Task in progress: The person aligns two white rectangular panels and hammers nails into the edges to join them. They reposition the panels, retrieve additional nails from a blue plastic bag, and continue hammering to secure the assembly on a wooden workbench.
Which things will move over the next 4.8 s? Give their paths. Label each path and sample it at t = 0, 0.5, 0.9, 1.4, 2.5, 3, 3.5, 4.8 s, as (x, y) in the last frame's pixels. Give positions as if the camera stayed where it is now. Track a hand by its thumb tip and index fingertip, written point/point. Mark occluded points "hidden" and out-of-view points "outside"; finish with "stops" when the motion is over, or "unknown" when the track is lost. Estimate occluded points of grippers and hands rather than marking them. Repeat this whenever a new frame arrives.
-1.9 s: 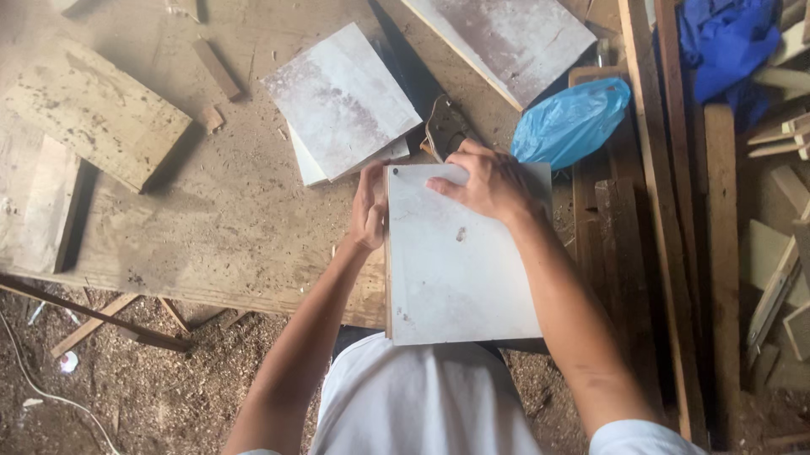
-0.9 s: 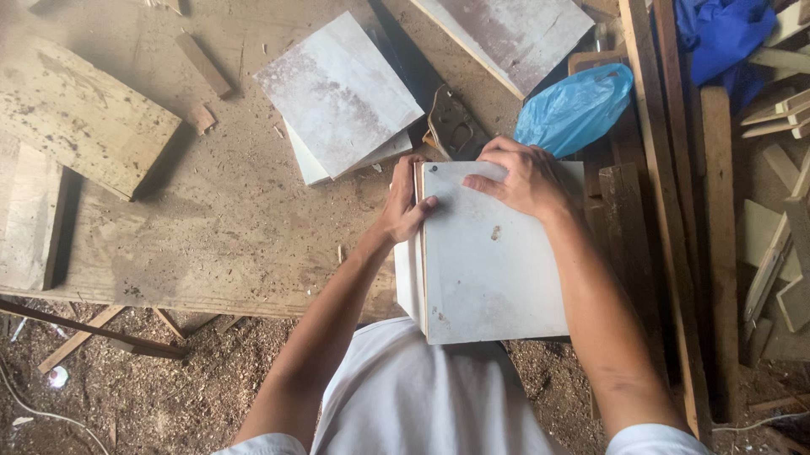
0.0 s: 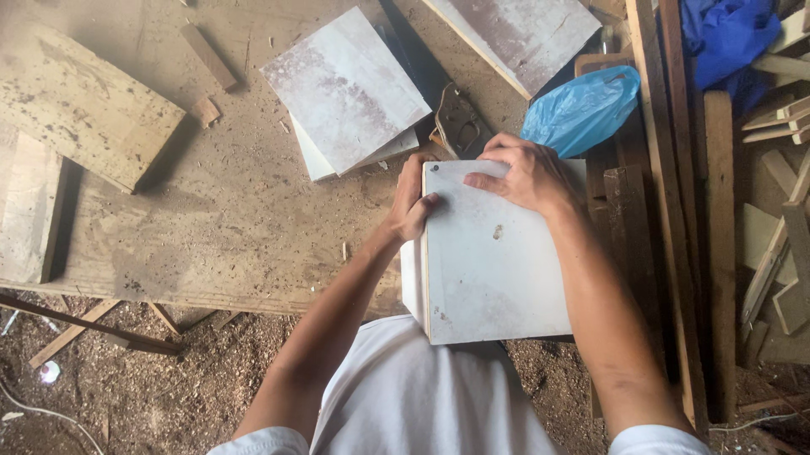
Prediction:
plain white rectangular panel: (411, 259) (418, 254) (417, 249) (424, 252) (429, 249) (426, 256) (427, 259) (417, 259)
left hand: (434, 202)/(432, 159) (440, 193)/(441, 159) (437, 152)/(440, 176) (455, 129)/(448, 168) (471, 138)/(467, 173) (470, 138)/(463, 175) (466, 140)/(461, 175) (453, 140)/(438, 180)
right hand: (465, 183)/(482, 159) (473, 180)/(492, 160) (487, 171)/(495, 162) (501, 162)/(491, 169) (514, 156)/(496, 167) (512, 155)/(498, 165) (509, 158)/(501, 168) (481, 160)/(491, 165)

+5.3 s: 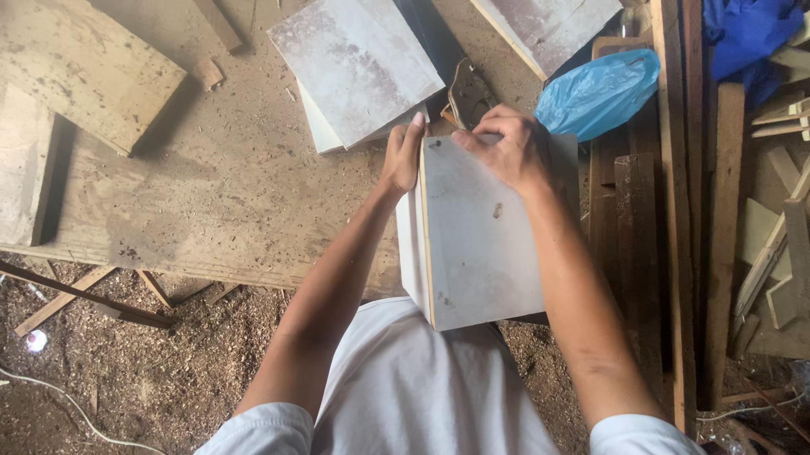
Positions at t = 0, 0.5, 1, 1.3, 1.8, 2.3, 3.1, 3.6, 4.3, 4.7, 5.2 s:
white square panel with corner nail: (501, 230) (469, 230) stops
plain white rectangular panel: (409, 234) (384, 218) (386, 235) (387, 237) hidden hidden hidden hidden hidden hidden hidden
red claw hammer: hidden hidden hidden hidden hidden hidden hidden (596, 131) (532, 105) (462, 146) (456, 154)
left hand: (415, 117)/(424, 151) (374, 122)/(389, 155) (377, 161)/(400, 136) (426, 172)/(408, 126) (432, 155)/(408, 139) (425, 152)/(402, 143) (417, 149)/(396, 140) (420, 152)/(398, 142) (420, 150)/(399, 140) stops
right hand: (453, 139)/(479, 137) (413, 143)/(445, 138) (416, 141)/(450, 139) (417, 142)/(448, 139) (417, 138)/(447, 140) (488, 123)/(496, 104) (503, 234)/(507, 234) (581, 173)/(601, 172) (550, 146)/(545, 149) (489, 174)/(491, 164) (480, 177)/(482, 163)

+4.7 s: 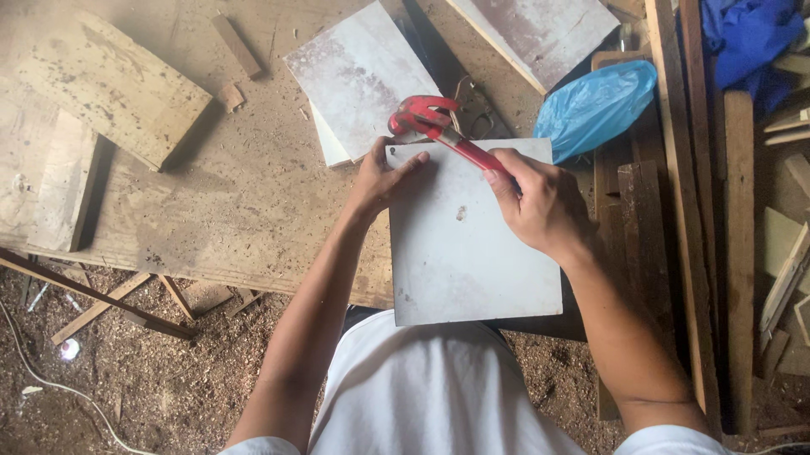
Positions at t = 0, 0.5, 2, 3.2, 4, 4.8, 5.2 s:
red claw hammer: (461, 144) (455, 153) (474, 171) (476, 157) (488, 156) (491, 139) (484, 149)
right hand: (486, 169)/(488, 162) (478, 174)/(481, 162) (484, 195)/(490, 186) (484, 185)/(500, 191) (489, 181)/(499, 184) (496, 168)/(512, 174) (492, 180)/(506, 180)

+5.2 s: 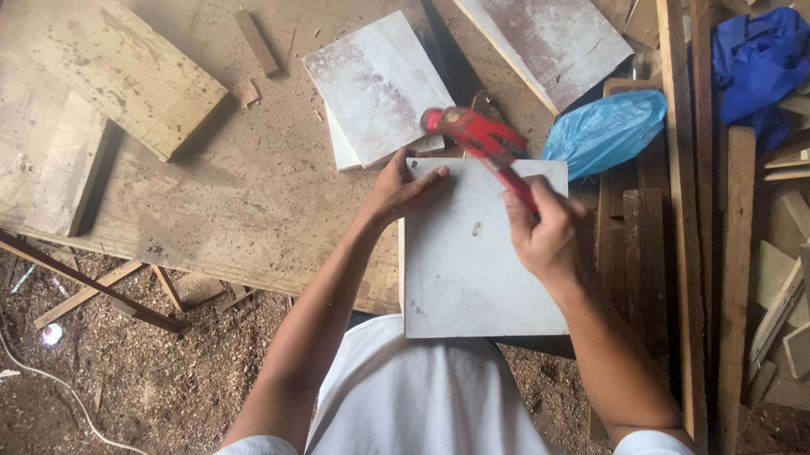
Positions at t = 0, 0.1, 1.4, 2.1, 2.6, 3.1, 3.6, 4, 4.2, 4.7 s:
white square panel with corner nail: (486, 248) (487, 247) (489, 246) (489, 247) (496, 252) (507, 249) (499, 247) stops
plain white rectangular panel: (401, 257) (403, 256) (402, 257) (403, 255) (408, 257) (412, 260) (407, 259) (406, 259) (408, 259) (406, 291)
red claw hammer: (499, 164) (504, 166) (511, 172) (500, 163) (597, 160) (589, 151) stops
left hand: (445, 173)/(419, 159) (444, 173)/(421, 162) (446, 174)/(422, 162) (431, 179)/(426, 158) (438, 181)/(431, 163) (446, 184)/(436, 167) (436, 176)/(429, 163) (436, 178)/(428, 161) (439, 175)/(422, 145) (439, 202)/(402, 171)
right hand: (505, 194)/(518, 196) (502, 193)/(513, 192) (504, 195)/(517, 198) (507, 189)/(517, 200) (582, 179)/(589, 190) (571, 177)/(580, 186) (570, 179)/(580, 185) (566, 180)/(578, 193) (560, 181)/(578, 195) (556, 180)/(575, 194)

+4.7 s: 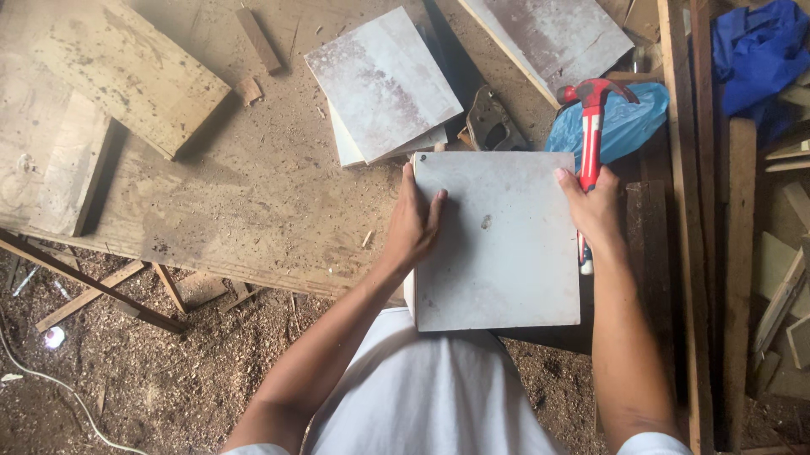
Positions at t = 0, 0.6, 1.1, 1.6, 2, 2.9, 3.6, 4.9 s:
plain white rectangular panel: (409, 284) (408, 286) (409, 179) (411, 178) (410, 177) (406, 267) (407, 250) (405, 252)
red claw hammer: (591, 142) (595, 141) (598, 135) (598, 138) (596, 136) (595, 134) (595, 138) (472, 158)
left hand: (441, 195)/(404, 164) (430, 184)/(407, 161) (440, 218)/(402, 183) (439, 223)/(406, 194) (441, 221)/(407, 190) (452, 186)/(407, 140) (444, 159)/(427, 145) (451, 168)/(419, 146)
right hand: (558, 172)/(577, 186) (559, 173)/(577, 186) (559, 171)/(575, 182) (561, 173)/(576, 185) (560, 173)/(576, 185) (558, 170)/(574, 183) (563, 167)/(574, 183) (487, 188)/(507, 191)

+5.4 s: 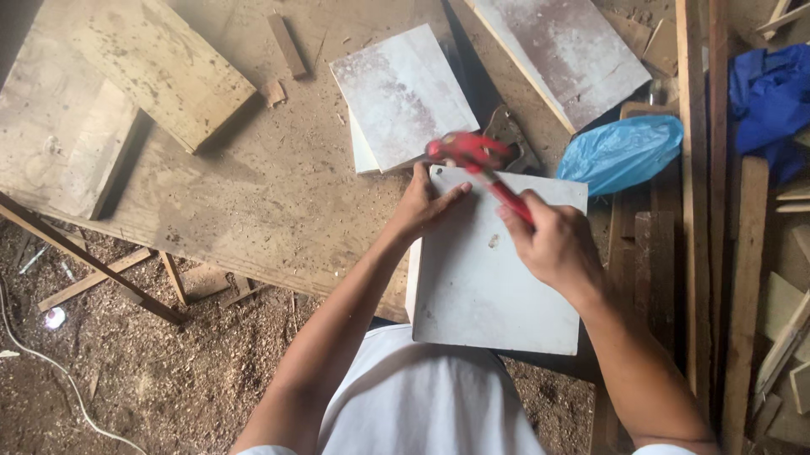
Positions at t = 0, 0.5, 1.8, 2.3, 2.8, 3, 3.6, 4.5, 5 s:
red claw hammer: (492, 182) (510, 174) (495, 191) (489, 194) (485, 196) (528, 168) (562, 153) (507, 165) (500, 171)
left hand: (467, 186)/(440, 161) (466, 185)/(437, 162) (467, 187)/(436, 163) (464, 188)/(437, 165) (462, 191)/(437, 164) (463, 188)/(436, 163) (464, 188)/(436, 168) (461, 187)/(437, 164) (470, 202)/(436, 160)
right hand: (502, 202)/(521, 211) (520, 201)/(531, 204) (504, 211)/(518, 223) (502, 218)/(520, 226) (495, 220)/(514, 224) (534, 197)/(547, 211) (550, 187)/(556, 201) (513, 196)/(530, 212) (507, 198)/(528, 214)

